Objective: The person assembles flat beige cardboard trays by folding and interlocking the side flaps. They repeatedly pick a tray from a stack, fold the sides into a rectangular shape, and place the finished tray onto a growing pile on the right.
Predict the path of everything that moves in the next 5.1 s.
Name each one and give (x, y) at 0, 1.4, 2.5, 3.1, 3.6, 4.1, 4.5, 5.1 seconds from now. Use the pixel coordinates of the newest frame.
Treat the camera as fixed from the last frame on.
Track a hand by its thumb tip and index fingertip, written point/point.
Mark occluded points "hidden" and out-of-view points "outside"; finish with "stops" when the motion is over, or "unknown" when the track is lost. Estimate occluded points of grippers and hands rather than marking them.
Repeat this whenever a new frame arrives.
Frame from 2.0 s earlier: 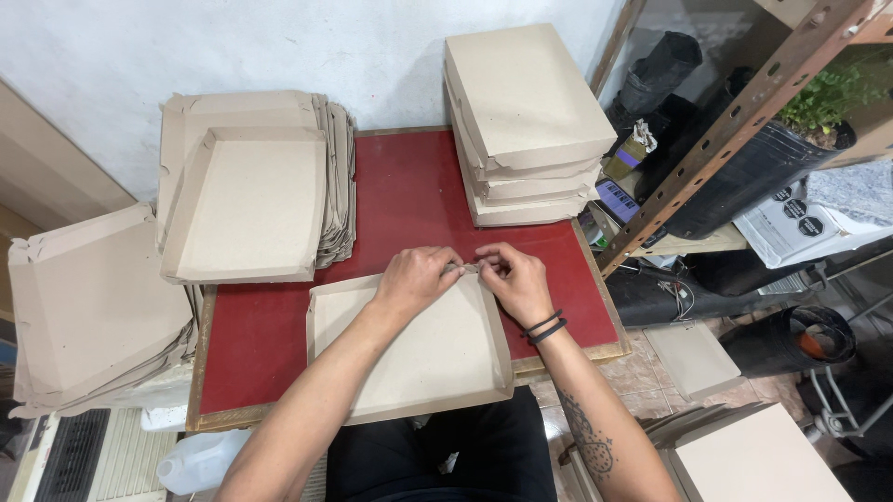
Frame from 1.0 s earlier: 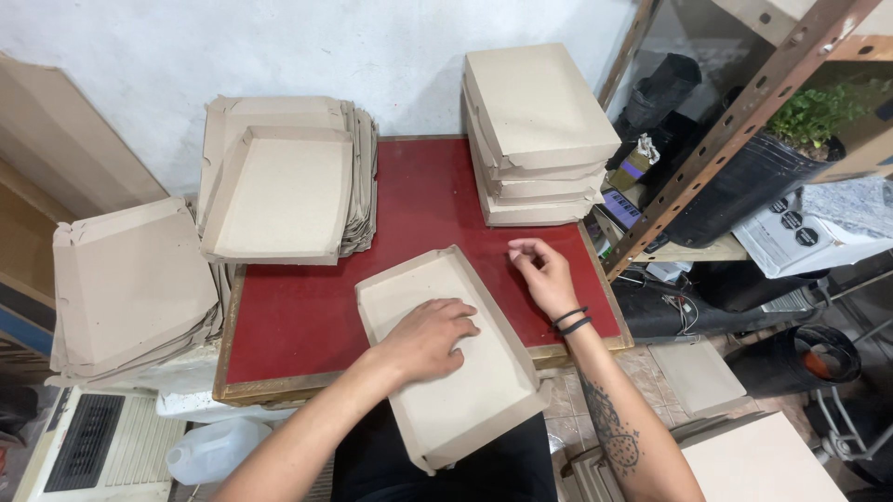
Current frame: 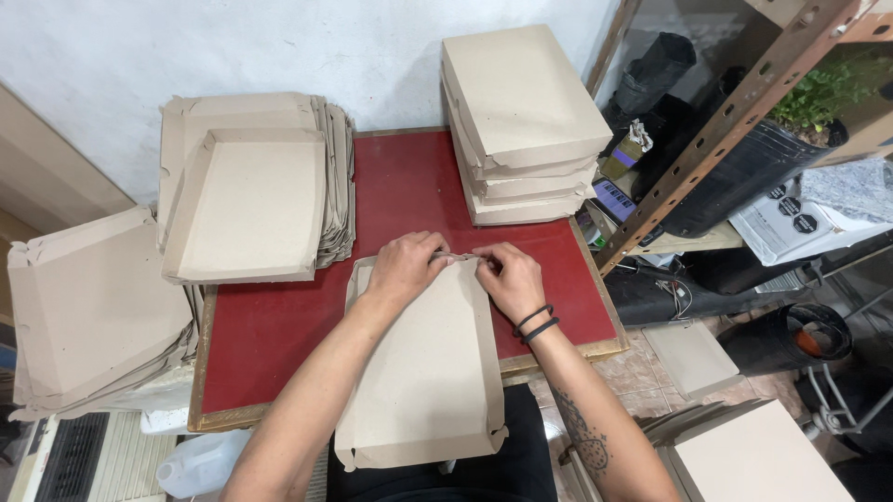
beige cardboard tray: (423, 363) (385, 343) (389, 345) (388, 352) (387, 355) (400, 361) (455, 331) (426, 320)
left hand: (444, 260)/(441, 254) (448, 268)/(447, 257) (446, 269)/(440, 266) (440, 271)/(436, 268) (433, 270)/(432, 266) (428, 272)/(415, 263) (395, 265)/(395, 226) (313, 285)/(295, 254)
right hand: (480, 263)/(475, 253) (471, 273)/(464, 259) (469, 272)/(463, 263) (467, 274)/(459, 265) (471, 275)/(464, 266) (481, 278)/(478, 264) (472, 323)/(469, 300) (437, 317)/(431, 292)

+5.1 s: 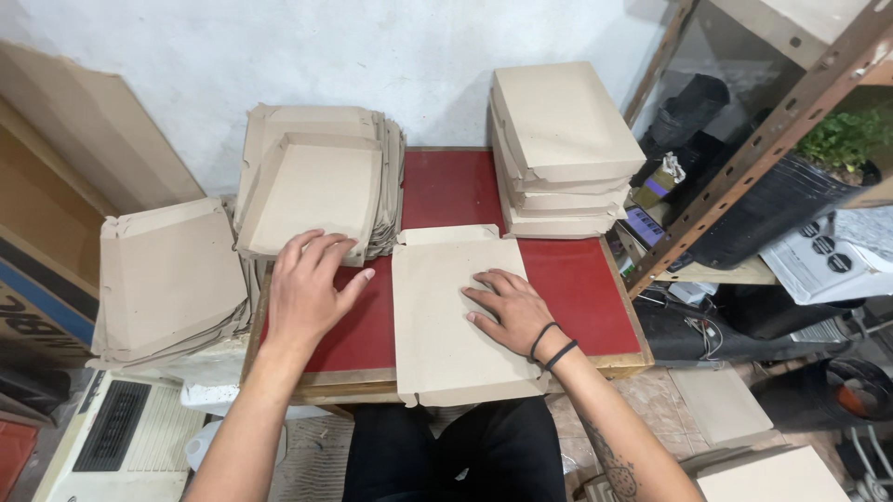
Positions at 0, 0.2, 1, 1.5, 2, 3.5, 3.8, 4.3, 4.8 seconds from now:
beige cardboard tray: (460, 317) (459, 318) (467, 321) (478, 340) (484, 353) (455, 364) (444, 355) stops
beige cardboard tray lid: (315, 197) (312, 200) (459, 310) (469, 325) (477, 338) (455, 356) (442, 345) stops
left hand: (364, 272)/(353, 242) (337, 274)/(339, 257) (498, 396)/(508, 363) (445, 349)/(446, 320) (459, 287)/(460, 278) (468, 331)/(461, 302) (453, 341)/(486, 328) (482, 270)/(484, 263) (483, 270)/(480, 267)
right hand: (470, 316)/(466, 294) (473, 317)/(468, 296) (511, 280)/(511, 263) (517, 293)/(509, 269) (503, 259)/(497, 245) (533, 269)/(534, 246) (527, 269)/(525, 254) (510, 277)/(504, 263) (509, 276)/(503, 264)

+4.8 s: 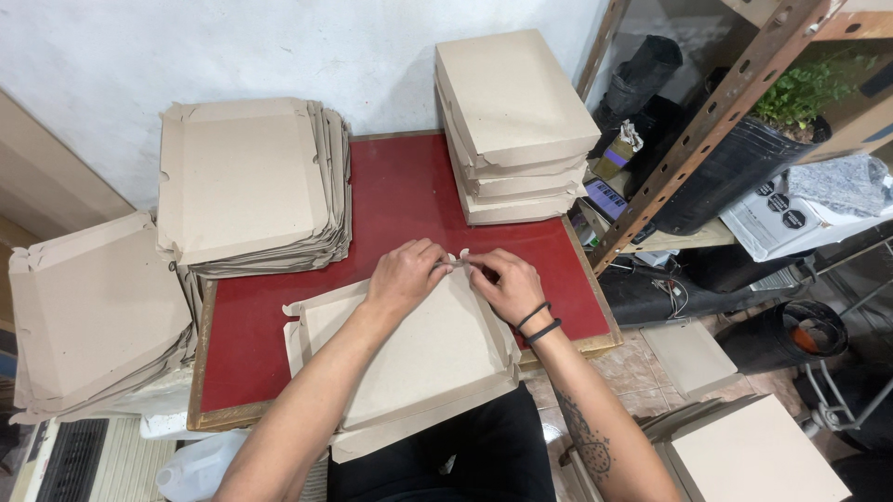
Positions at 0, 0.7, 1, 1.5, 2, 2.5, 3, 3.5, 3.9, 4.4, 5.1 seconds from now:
beige cardboard tray: (410, 363) (409, 355) (411, 363) (441, 379) (427, 360) (425, 360) (423, 358) (420, 358) (420, 361) (418, 365) hidden
beige cardboard tray lid: (412, 351) (408, 343) (417, 353) (444, 371) (427, 357) (426, 358) (424, 356) (420, 358) (421, 360) (419, 367) (414, 376)
left hand: (444, 266)/(441, 263) (417, 339)/(388, 311) (422, 352)/(425, 314) (462, 361)/(478, 348) (447, 268)/(446, 255) (449, 259)/(445, 256) (447, 259)/(445, 254) (445, 256)/(443, 253) (441, 257)/(439, 252) (441, 320)/(422, 294) (433, 361)/(458, 340)
right hand: (471, 270)/(465, 258) (491, 264)/(493, 244) (522, 248)/(519, 236) (491, 267)/(486, 249) (474, 265)/(469, 248) (471, 266)/(465, 252) (471, 264)/(466, 251) (469, 264)/(462, 252) (478, 266)/(473, 251) (491, 266)/(491, 241) (464, 270)/(455, 249)

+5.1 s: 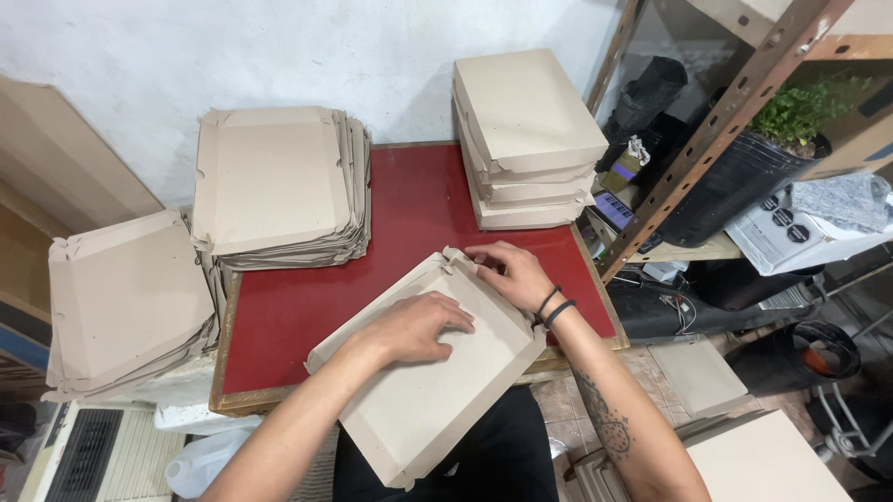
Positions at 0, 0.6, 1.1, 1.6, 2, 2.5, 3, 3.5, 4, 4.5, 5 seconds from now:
beige cardboard tray lid: (426, 365) (424, 368) (421, 365) (439, 347) (431, 329) (410, 276) (279, 179) (274, 172) (280, 180) (273, 175) (273, 175)
left hand: (444, 350)/(468, 333) (437, 272)/(431, 271) (432, 271)/(421, 271) (429, 274)/(402, 244) (398, 251)/(395, 262) (344, 331)/(331, 301) (227, 254)/(209, 226) (212, 229)/(199, 205) (219, 235)/(196, 207) (410, 276)/(415, 260) (412, 283)/(416, 277)
right hand: (476, 268)/(467, 248) (464, 273)/(450, 262) (470, 275)/(465, 255) (503, 292)/(507, 256) (509, 282)/(538, 245) (467, 262)/(470, 233) (461, 264)/(450, 259) (447, 276)/(438, 273) (443, 283)/(437, 279) (526, 235)/(519, 226) (549, 170)/(566, 130)

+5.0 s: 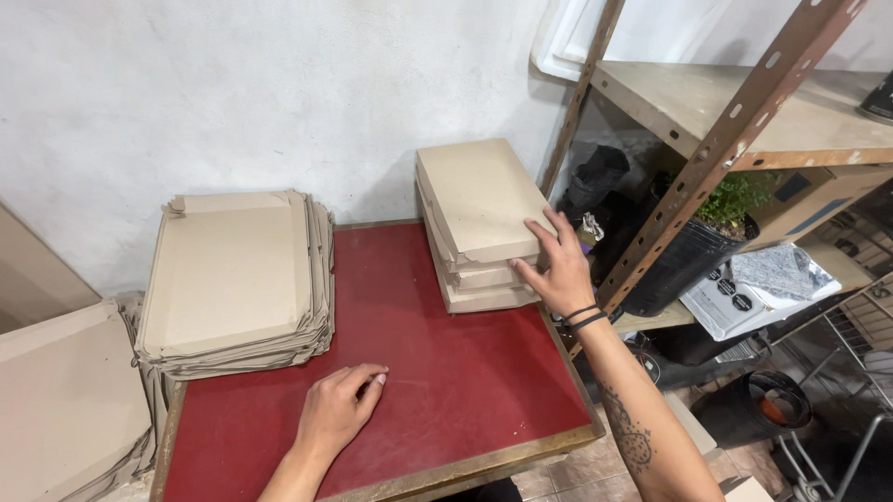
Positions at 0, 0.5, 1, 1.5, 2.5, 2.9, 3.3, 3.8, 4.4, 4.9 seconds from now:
beige cardboard tray lid: (484, 197) (452, 227) (398, 315) (381, 308) (386, 336) (306, 333) (234, 270) (225, 286) stops
beige cardboard tray: hidden hidden hidden hidden (436, 332) (419, 349) (413, 378) (412, 405) (406, 431) (405, 432)
left hand: (380, 380)/(383, 372) (376, 373)/(376, 360) (373, 379)/(362, 334) (390, 403)/(381, 312) (415, 414)/(384, 355) (291, 408)/(275, 354) (185, 327)/(117, 307) (398, 411)/(398, 382) (404, 414)/(408, 398) (412, 335)/(410, 329)
right hand: (513, 260)/(526, 222) (515, 270)/(494, 260) (451, 359)/(428, 343) (419, 355)/(409, 330) (440, 340)/(430, 325) (464, 355)/(475, 337) (464, 370)/(474, 353) (478, 389)/(469, 392) (449, 339)/(442, 325) (441, 339)/(431, 326)

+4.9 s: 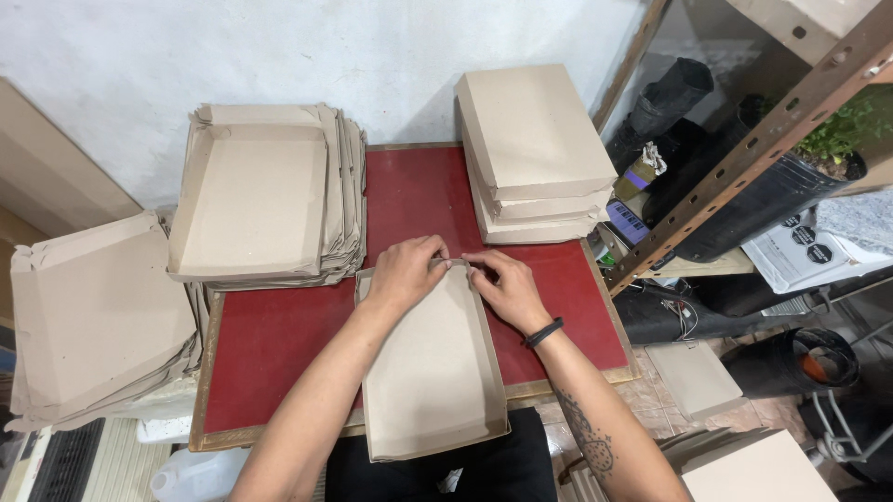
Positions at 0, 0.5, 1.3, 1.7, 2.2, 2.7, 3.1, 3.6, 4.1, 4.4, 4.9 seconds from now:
beige cardboard tray: (433, 360) (431, 358) (401, 364) (400, 348) (408, 350) (411, 352) (403, 356) (439, 380) (425, 383) stops
left hand: (443, 265)/(442, 259) (442, 268)/(438, 259) (462, 358)/(465, 337) (449, 298)/(451, 289) (456, 282)/(454, 278) (458, 282)/(454, 274) (451, 324)/(429, 303) (483, 389)/(486, 369) (459, 367)/(471, 354) (447, 279)/(449, 269) (448, 278)/(445, 271)
right hand: (473, 271)/(464, 258) (484, 273)/(477, 248) (485, 266)/(477, 259) (475, 282)/(471, 272) (479, 281)/(472, 274) (488, 289)/(481, 269) (501, 313)/(488, 284) (505, 293)/(499, 277) (475, 281)/(468, 268) (475, 280)/(467, 270) (484, 283)/(479, 268)

